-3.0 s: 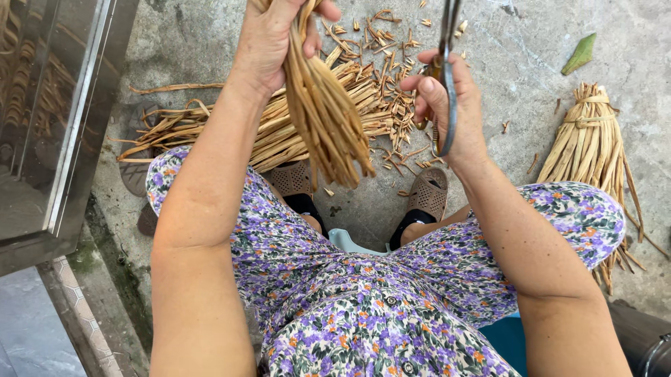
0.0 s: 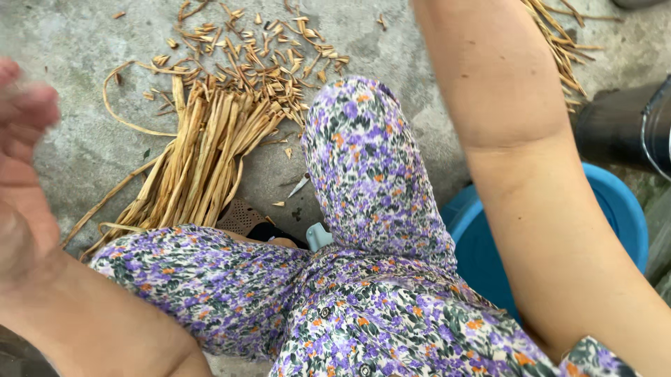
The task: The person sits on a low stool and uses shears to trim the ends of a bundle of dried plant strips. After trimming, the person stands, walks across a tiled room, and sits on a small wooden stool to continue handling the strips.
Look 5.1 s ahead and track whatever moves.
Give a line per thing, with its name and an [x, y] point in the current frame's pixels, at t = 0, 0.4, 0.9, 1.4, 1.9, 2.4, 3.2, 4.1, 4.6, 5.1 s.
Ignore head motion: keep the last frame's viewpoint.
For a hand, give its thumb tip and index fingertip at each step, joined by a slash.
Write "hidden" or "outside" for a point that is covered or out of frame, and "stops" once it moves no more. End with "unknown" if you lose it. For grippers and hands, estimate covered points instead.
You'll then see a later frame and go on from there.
loose bundle of trimmed dried strips: hidden [375, 18] outside outside stops
metal shears: [300, 185] [300, 185] [300, 185] [313, 157] [302, 169] [278, 167] [180, 158] [95, 13] [5, 168] hidden
left hand: [11, 140]/[21, 115] [68, 139]/[55, 110] [149, 131]/[125, 94] [175, 67]/[162, 62] [121, 84]/[121, 84] [95, 101]/[97, 100] [214, 133]/[202, 73] [165, 26]/[178, 13] [159, 146]/[193, 132] unknown
right hand: [287, 35]/outside [377, 63]/[398, 29] [390, 68]/[412, 25] [350, 140]/[345, 108] [317, 182]/[300, 166] [308, 126]/[299, 112] [266, 136]/[249, 125] [174, 73]/[157, 32] [135, 210]/[90, 156] unknown

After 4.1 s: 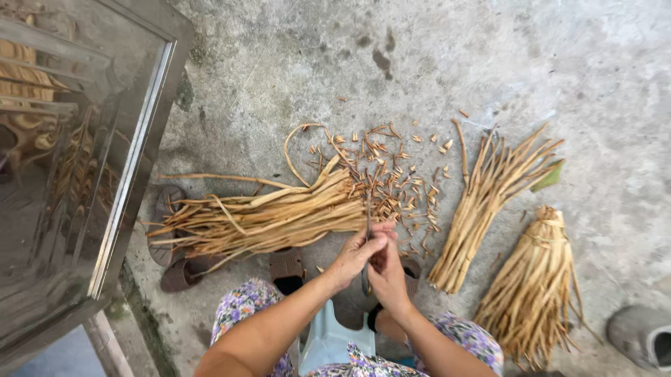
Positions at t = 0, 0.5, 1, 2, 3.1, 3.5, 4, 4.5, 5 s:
left hand: [382, 240]/[391, 225] [353, 373]/[360, 345] unknown
right hand: [361, 257]/[372, 227] outside/[326, 368] outside unknown

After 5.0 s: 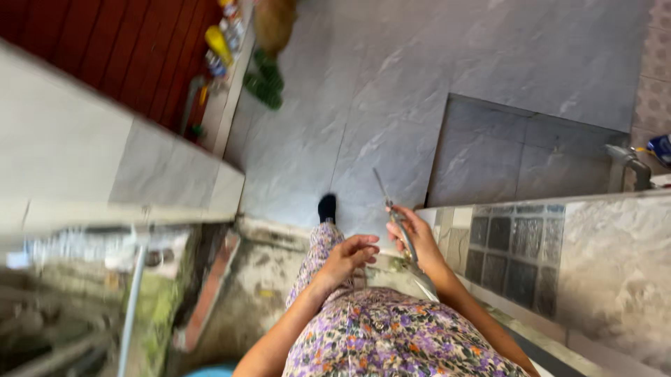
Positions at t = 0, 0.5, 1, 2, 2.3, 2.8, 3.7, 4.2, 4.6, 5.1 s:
metal shears: [393, 215] [354, 82] [396, 73] outside outside outside outside outside outside outside
left hand: [370, 248]/[375, 238] [284, 77]/[292, 73] [334, 78]/[348, 77] outside outside outside outside outside outside outside
right hand: [388, 225]/[388, 209] [343, 98]/[354, 81] [385, 77]/[397, 73] outside outside outside outside outside outside outside

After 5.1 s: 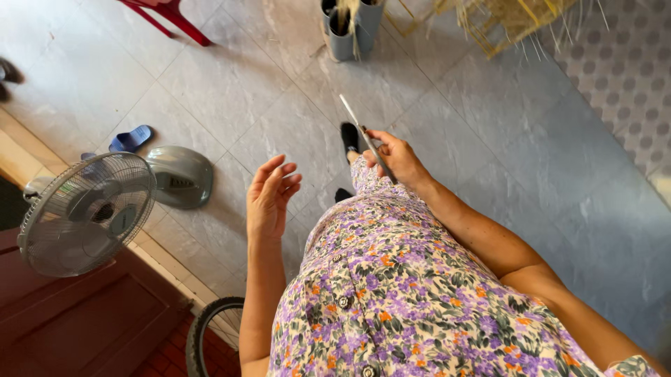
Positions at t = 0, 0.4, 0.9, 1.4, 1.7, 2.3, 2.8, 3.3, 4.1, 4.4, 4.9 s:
metal shears: [367, 139] outside outside outside outside outside outside outside outside outside outside
left hand: [276, 172]/[280, 159] [229, 67]/[231, 59] outside outside outside outside outside outside outside outside outside
right hand: [367, 154]/[366, 134] outside outside outside outside outside outside outside outside outside outside

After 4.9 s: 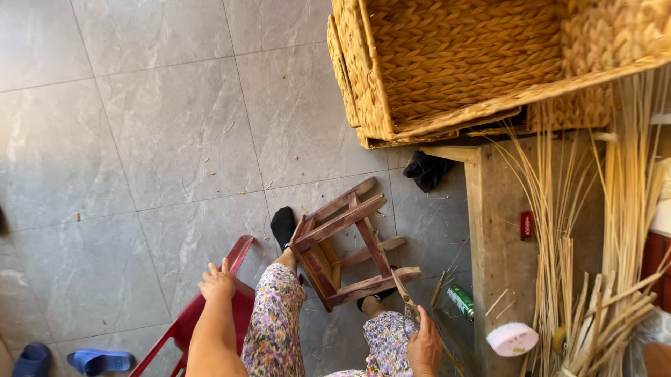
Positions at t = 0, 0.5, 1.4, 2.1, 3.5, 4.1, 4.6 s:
metal shears: [409, 301] [416, 283] [438, 275] [451, 278] [486, 291] stops
dark red plastic chair: [204, 319] [245, 301] hidden hidden hidden outside outside
left hand: [225, 276]/[225, 254] [249, 318]/[252, 286] [311, 286]/[308, 272] [249, 264]/[250, 258] [307, 288]/[305, 283] [326, 281]/[316, 278] [282, 321]/[283, 318]
right hand: [416, 334]/[422, 305] [429, 314]/[431, 290] [440, 300]/[448, 286] [439, 291]/[460, 290] [414, 299]/[421, 292] [398, 299]/[395, 284] [377, 277]/[372, 261]

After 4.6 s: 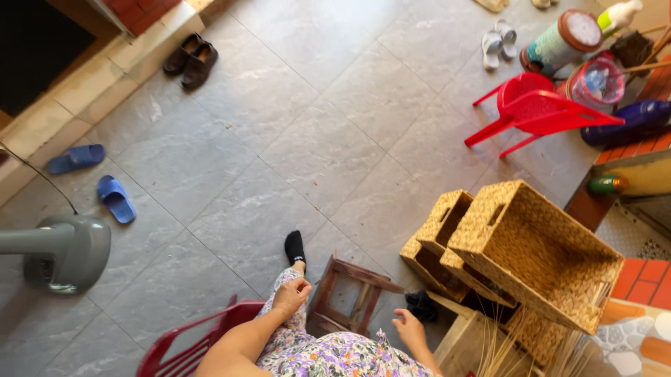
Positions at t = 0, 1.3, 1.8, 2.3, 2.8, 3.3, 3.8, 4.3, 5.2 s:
gray pedestal fan: [58, 251] [58, 251] [58, 251] [58, 251] outside outside outside outside outside
left hand: [311, 284]/[308, 284] [178, 247]/[180, 248] [200, 271]/[199, 271] [88, 316]/[87, 318] [104, 264]/[112, 268] [77, 279]/[87, 284] [116, 238]/[126, 241] [113, 244]/[124, 248] [109, 252]/[121, 255]
right hand: [388, 313]/[391, 303] [317, 87]/[316, 89] [118, 89]/[121, 94] outside outside outside outside outside outside

